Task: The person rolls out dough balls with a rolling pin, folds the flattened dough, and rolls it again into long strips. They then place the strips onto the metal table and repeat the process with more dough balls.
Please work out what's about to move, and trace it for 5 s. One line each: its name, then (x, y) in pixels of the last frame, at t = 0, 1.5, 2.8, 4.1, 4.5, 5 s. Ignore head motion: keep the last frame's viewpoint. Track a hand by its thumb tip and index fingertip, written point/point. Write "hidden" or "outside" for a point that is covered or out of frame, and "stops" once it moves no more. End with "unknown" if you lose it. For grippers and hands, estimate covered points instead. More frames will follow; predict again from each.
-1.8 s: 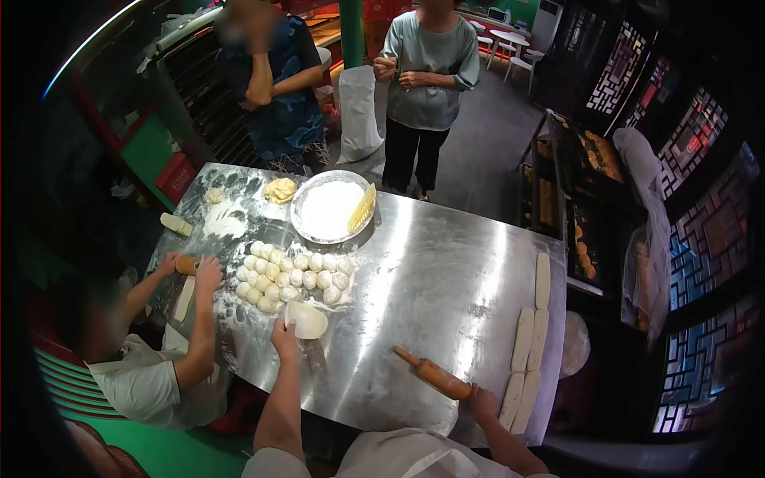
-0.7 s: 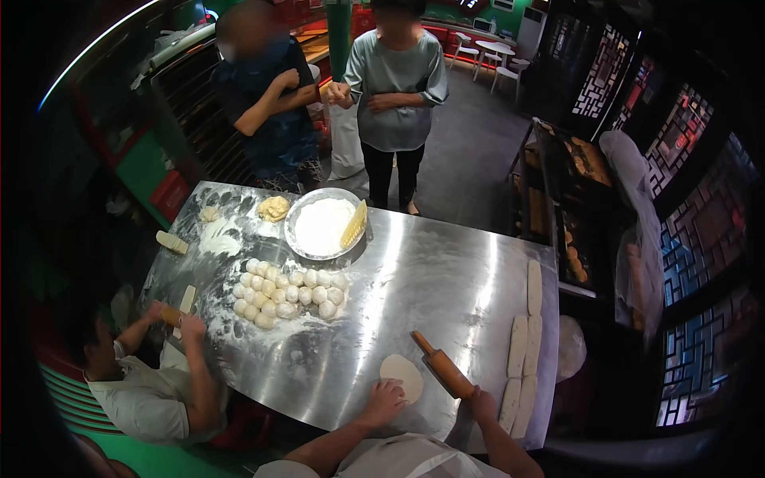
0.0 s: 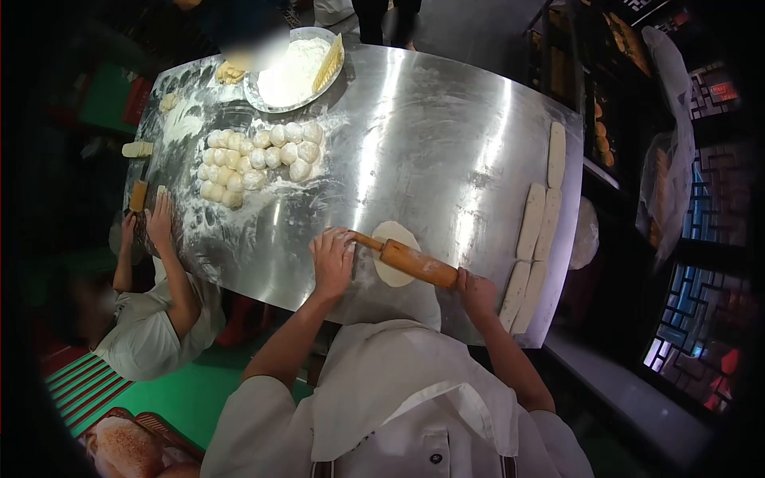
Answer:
wooden rolling pin: (417, 263) (435, 272) (389, 240) (399, 276) (402, 265) (408, 221)
flattened speckled dough: (396, 253) (329, 190) (394, 244) stops
left hand: (353, 252)/(352, 239) (310, 192)/(305, 195) (348, 221)/(344, 226) (359, 267)/(357, 269) (362, 253)/(356, 261) (370, 193)/(364, 201)
right hand: (460, 272)/(462, 284) (464, 288)/(465, 294) (429, 223)/(435, 234) (438, 268)/(441, 275) (443, 256)/(447, 267) (453, 201)/(455, 213)

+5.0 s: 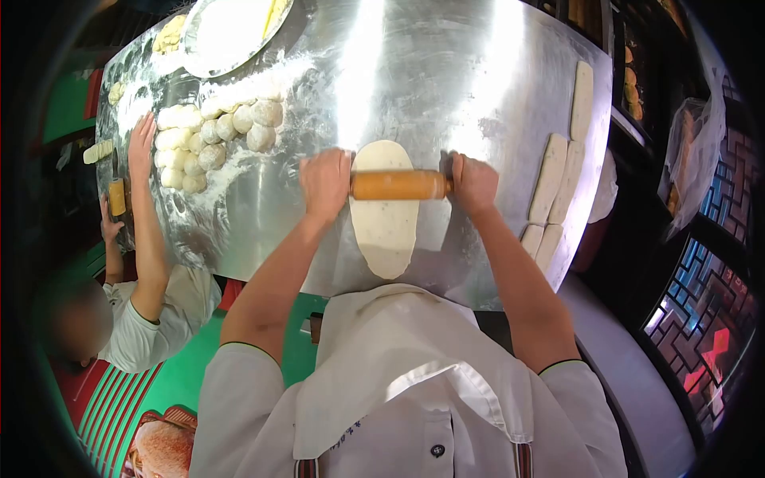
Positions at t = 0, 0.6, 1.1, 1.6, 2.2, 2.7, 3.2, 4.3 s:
wooden rolling pin: (399, 185) (384, 230) (383, 181) (386, 258) (420, 244) (474, 195) stops
flattened speckled dough: (384, 209) (384, 209) (384, 209) (384, 209) (384, 209) (388, 228) (389, 236) (385, 220)
left hand: (348, 155)/(343, 165) (340, 209)/(332, 221) (331, 150)/(325, 157) (337, 253)/(334, 258) (339, 201)/(338, 197) (378, 197)/(376, 195) (379, 257)/(379, 254) (388, 264)/(395, 255)
right hand: (455, 158)/(458, 170) (434, 218)/(439, 226) (435, 155)/(442, 166) (431, 244)/(439, 252) (463, 254)/(464, 265) (487, 232)/(476, 252) stops

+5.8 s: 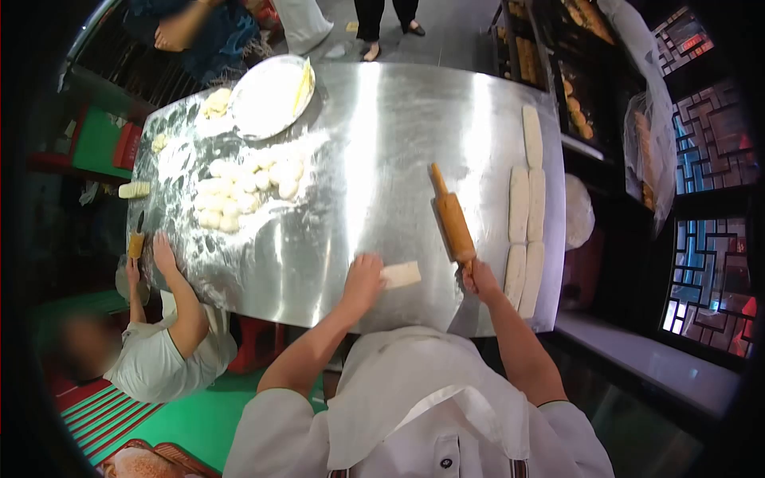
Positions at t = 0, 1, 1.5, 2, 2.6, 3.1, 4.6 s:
wooden rolling pin: (455, 227) (456, 226) (360, 282) (361, 249) (358, 237) (372, 290) (432, 227)
flattened speckled dough: (398, 275) (361, 266) (357, 259) stops
left hand: (385, 285)/(381, 269) (363, 256)/(352, 237) (310, 275)/(311, 276) (314, 241)/(314, 253) (308, 224)/(309, 240) (329, 291)/(328, 305) (344, 240)/(335, 222)
right hand: (472, 256)/(466, 276) (473, 256)/(466, 274) (398, 260)/(413, 269) (391, 218)/(402, 224) (385, 200)/(399, 209) (403, 260)/(414, 266) (458, 248)/(452, 268)

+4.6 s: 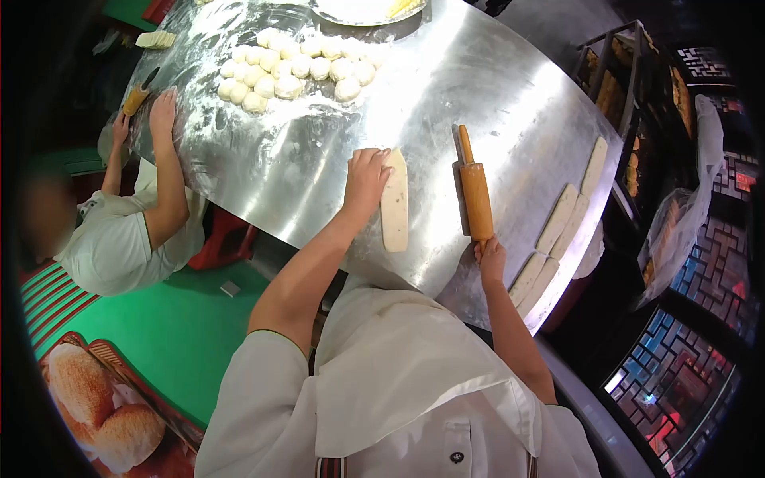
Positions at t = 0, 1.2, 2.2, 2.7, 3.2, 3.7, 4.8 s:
wooden rolling pin: (477, 201) (471, 197) (389, 174) (450, 202) (431, 206) (401, 185) (478, 225)
left hand: (390, 173)/(390, 151) (401, 159)/(407, 143) (348, 162)/(361, 156) (391, 151)/(400, 146) (377, 165)/(386, 153) (357, 162)/(346, 173) (402, 235)/(414, 209)
right hand: (494, 234)/(477, 249) (474, 228)/(478, 222) (384, 211)/(405, 202) (449, 235)/(461, 230) (477, 236)/(471, 244) (450, 177)/(453, 193) (477, 263)/(483, 260)

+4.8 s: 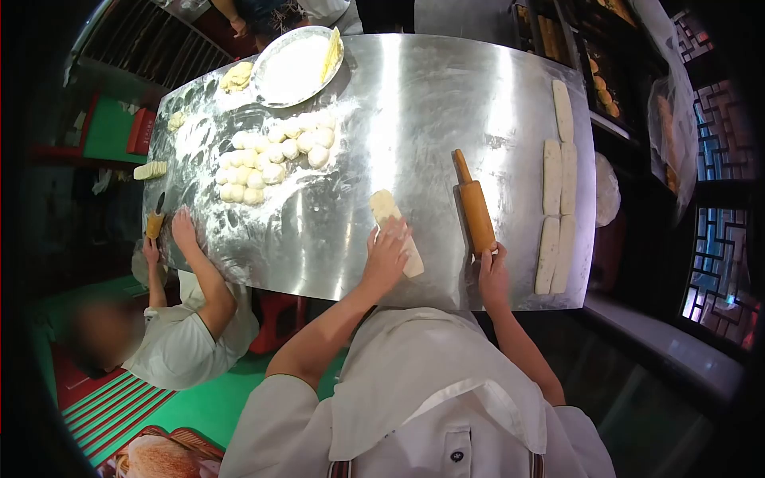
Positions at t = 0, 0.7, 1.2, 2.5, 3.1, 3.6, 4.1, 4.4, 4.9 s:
wooden rolling pin: (477, 217) (402, 232) (426, 246) (480, 197) stops
flattened speckled dough: (398, 233) (399, 237) (399, 237) (465, 202) (549, 115) (549, 105) stops
left hand: (408, 254)/(408, 229) (404, 185)/(406, 164) (391, 183)/(391, 170) (465, 165)/(464, 153) (542, 91)/(539, 83) (545, 81)/(543, 76) (549, 78)/(553, 75) (537, 77)/(540, 67) (522, 97)/(521, 81)
right hand: (487, 251)/(493, 246) (425, 261)/(431, 251) (448, 278)/(446, 275) (460, 242)/(459, 238) (553, 146)/(549, 140) (558, 131)/(553, 126) (572, 141)/(571, 131) (557, 147)/(556, 130) (537, 109)/(548, 86)

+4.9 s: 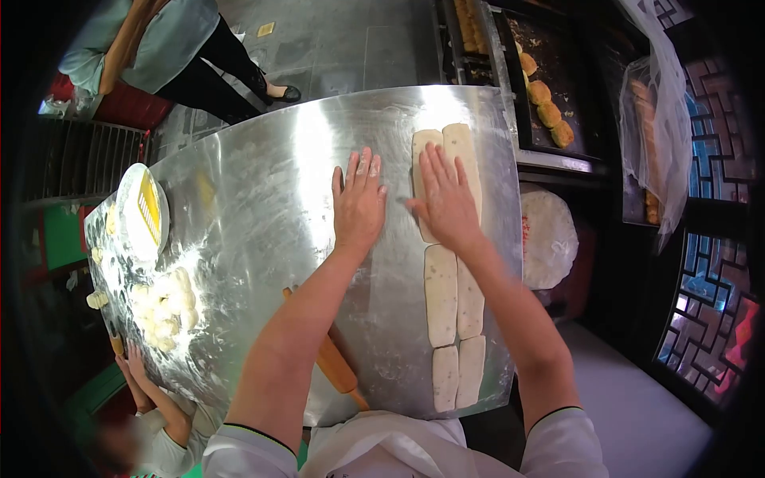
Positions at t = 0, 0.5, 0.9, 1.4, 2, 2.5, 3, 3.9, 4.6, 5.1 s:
wooden rolling pin: (335, 362) (335, 362) (335, 362) (339, 363) (281, 376) (341, 324) (331, 333) (343, 319) (338, 318) (337, 322)
round dough ball: (189, 318) (189, 318) (189, 318) (189, 318) (189, 318) (189, 318) (188, 321) (186, 368) (195, 329) (186, 374)
left hand: (381, 189)/(377, 160) (379, 187)/(376, 158) (418, 183)/(415, 164) (308, 351)/(288, 329) (245, 348)/(239, 334) (259, 401)/(240, 385) (197, 338)/(180, 324) (189, 371)/(177, 368) (200, 335)/(183, 328) (187, 373)/(175, 373)
right hand: (405, 208)/(424, 157) (413, 185)/(421, 145) (432, 360)/(439, 340) (355, 391)/(369, 359) (306, 414)/(306, 387) (356, 366)/(368, 370) (345, 376)/(357, 377) (355, 364)/(365, 363) (354, 364)/(363, 364) (352, 365)/(361, 371)

